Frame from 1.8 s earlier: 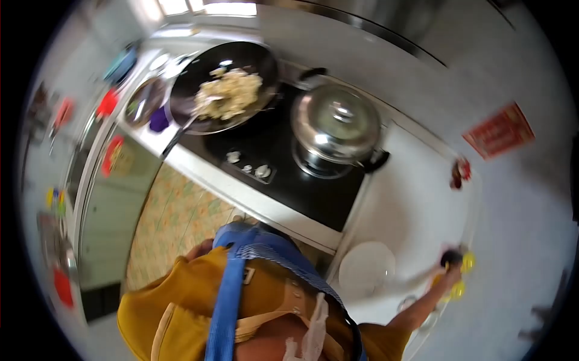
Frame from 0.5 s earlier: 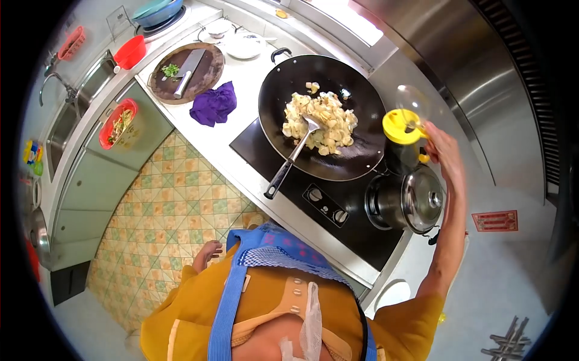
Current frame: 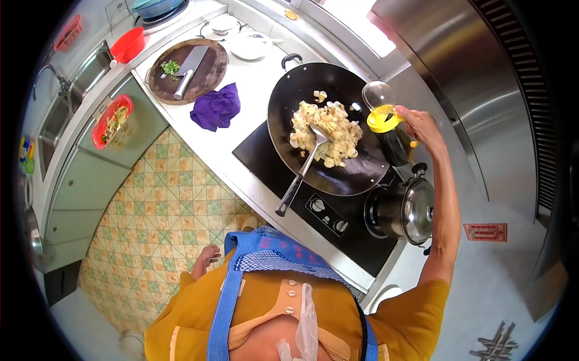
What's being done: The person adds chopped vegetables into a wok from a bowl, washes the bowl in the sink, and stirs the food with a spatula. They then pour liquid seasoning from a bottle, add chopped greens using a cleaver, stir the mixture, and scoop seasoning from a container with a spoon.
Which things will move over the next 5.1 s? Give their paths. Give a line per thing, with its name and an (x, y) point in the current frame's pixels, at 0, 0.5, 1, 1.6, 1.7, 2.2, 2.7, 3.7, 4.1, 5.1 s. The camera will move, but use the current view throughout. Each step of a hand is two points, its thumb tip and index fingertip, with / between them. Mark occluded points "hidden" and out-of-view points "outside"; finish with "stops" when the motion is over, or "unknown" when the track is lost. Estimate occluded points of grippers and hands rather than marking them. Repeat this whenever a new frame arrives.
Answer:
dark sauce bottle with yellow lid: (392, 138) (387, 131) (389, 128) (399, 150) (400, 148) (451, 212) (442, 303) (430, 301) stops
metal spatula with black handle: (306, 165) (306, 165) (306, 165) (306, 165) (306, 165) (306, 165) (306, 165) (306, 165) (306, 165) (373, 184)
left hand: (219, 249)/(220, 246) (213, 244)/(213, 240) (214, 243)/(213, 239) (213, 237)/(213, 234) (214, 235)/(214, 233) (230, 230)/(230, 231) (263, 252)/(261, 252) (240, 258)/(238, 256) (174, 135)/(178, 135) (176, 138)/(179, 140)
right hand: (398, 108)/(408, 128) (387, 100)/(402, 120) (389, 97)/(402, 117) (409, 122)/(418, 142) (420, 126)/(423, 146) (468, 228)/(465, 231) (445, 307)/(441, 308) (435, 289)/(439, 286) (278, 198)/(304, 174) (396, 195)/(389, 191)

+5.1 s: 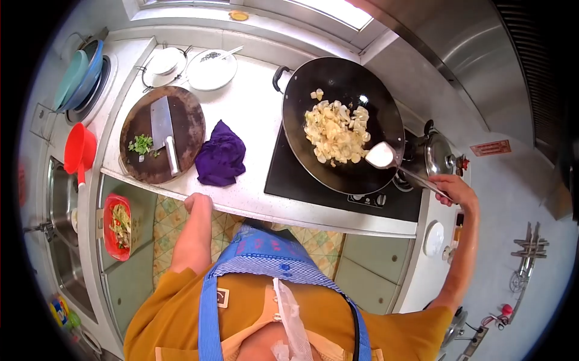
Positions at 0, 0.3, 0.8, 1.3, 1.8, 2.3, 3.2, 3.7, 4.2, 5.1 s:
metal spatula with black handle: (412, 175) (377, 137) (414, 140) (398, 156) (361, 148) (399, 184) (366, 154) (395, 175) (367, 106) (366, 164)
pile of pale sliced vegetables: (337, 132) (334, 129) (329, 126) (326, 132) (329, 119) (329, 128) (347, 116) (333, 122) (330, 122) (337, 124)
left hand: (192, 204)/(196, 202) (193, 201)/(197, 200) (192, 206)/(197, 202) (192, 206)/(197, 202) (191, 203)/(196, 201) (191, 203)/(196, 202) (195, 202)/(198, 202) (192, 201)/(196, 201) (201, 205)/(200, 210) (200, 214)/(199, 213)
right hand: (436, 186)/(427, 180) (399, 161)/(394, 150) (432, 149)/(427, 147) (428, 160)/(422, 158) (373, 172)/(373, 166) (424, 193)/(421, 185) (382, 178)/(381, 172) (422, 189)/(421, 192) (402, 132)/(393, 113) (369, 202)/(373, 188)

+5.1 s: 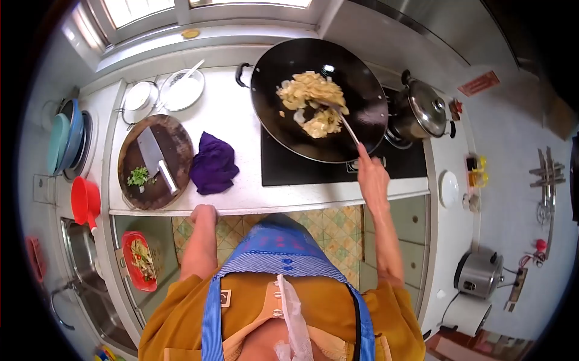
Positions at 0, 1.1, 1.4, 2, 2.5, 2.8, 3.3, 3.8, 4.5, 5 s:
metal spatula with black handle: (348, 128) (341, 146) (339, 150) (342, 155) (342, 156) (346, 153) (328, 116) (363, 165) (322, 134) (368, 125)
pile of pale sliced vegetables: (313, 101) (310, 110) (310, 114) (319, 116) (319, 112) (322, 111) (326, 112) (327, 113) (301, 95) (314, 96)
left hand: (209, 225)/(209, 224) (213, 224)/(212, 223) (207, 223)/(212, 215) outside outside outside outside outside (182, 213)/(186, 212) (195, 213)/(196, 218)
right hand: (361, 164)/(361, 149) (367, 188)/(365, 170) (361, 190)/(360, 171) (357, 196)/(357, 176) (355, 196)/(357, 175) (362, 192)/(362, 172) (355, 150)/(350, 134) (394, 197)/(389, 178) (336, 157)/(333, 143) (392, 137)/(390, 139)

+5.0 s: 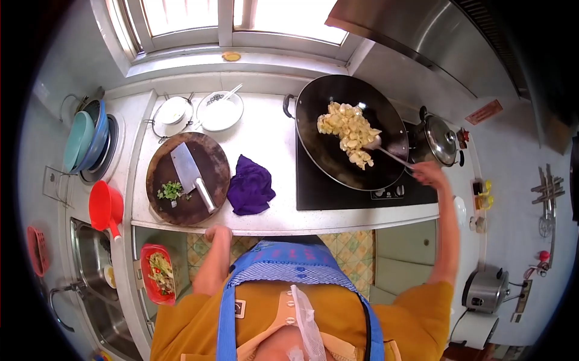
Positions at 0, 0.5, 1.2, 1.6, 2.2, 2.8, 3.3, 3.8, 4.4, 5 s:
metal spatula with black handle: (395, 158) (391, 135) (412, 146) (369, 152) (362, 162) (376, 156) (361, 132) (374, 189) (381, 146) (368, 168)
pile of pale sliced vegetables: (350, 130) (340, 136) (336, 136) (334, 131) (337, 134) (346, 128) (334, 138) (343, 144) (351, 128) (345, 136)
left hand: (224, 232)/(224, 237) (224, 240)/(222, 243) (223, 241)/(222, 243) (222, 238)/(221, 243) (221, 245)/(220, 246) (224, 243)/(222, 243) (219, 238)/(219, 238) (196, 251)/(190, 248) (205, 255)/(199, 251) (218, 250)/(216, 245)
right hand: (415, 168)/(413, 170) (417, 155)/(415, 145) (440, 147)/(438, 152) (389, 167)/(388, 170) (392, 207)/(387, 185) (390, 199)/(386, 176) (376, 164)/(369, 143) (414, 233)/(404, 210) (393, 175)/(393, 158) (376, 190)/(374, 182)

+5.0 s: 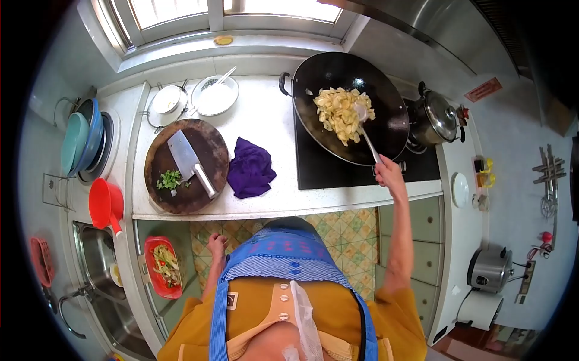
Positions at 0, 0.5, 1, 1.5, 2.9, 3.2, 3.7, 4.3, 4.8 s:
metal spatula with black handle: (369, 143) (349, 123) (374, 174) (355, 110) (368, 131) (388, 142) (388, 148) (389, 153) (384, 154)
left hand: (221, 236)/(219, 232) (223, 239)/(221, 235) (225, 235)/(224, 231) (229, 224)/(226, 222) (243, 194)/(246, 194) stops
right hand: (379, 165)/(376, 157) (378, 166)/(368, 143) (410, 219)/(399, 193) (385, 145)/(376, 126) (394, 168)/(391, 151) (414, 178)/(412, 160) (413, 186)/(412, 168) (427, 183)/(421, 166) (414, 179)/(410, 170)

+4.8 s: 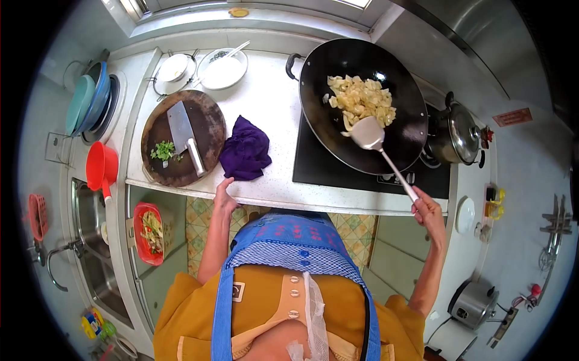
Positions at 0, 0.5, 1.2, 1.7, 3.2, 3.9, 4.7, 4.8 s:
metal spatula with black handle: (391, 164) (377, 148) (362, 112) (367, 108) (401, 162) (361, 149) (340, 145) (359, 143)
single pale vegetable slice: (346, 134) (321, 116) (303, 82) (304, 81) (317, 151) (276, 124) hidden hidden
left hand: (232, 177)/(235, 178) (232, 183)/(233, 183) (238, 224)/(236, 222) (245, 209)/(240, 203) (216, 144)/(216, 141) (226, 115)/(229, 103) (230, 113)/(236, 107) (222, 109)/(232, 101)
right hand: (417, 201)/(415, 189) (411, 183)/(406, 171) (402, 130)/(393, 123) (402, 124)/(397, 117) (454, 204)/(455, 181) (422, 204)/(426, 179) (401, 190)/(404, 168) (408, 191)/(411, 171)

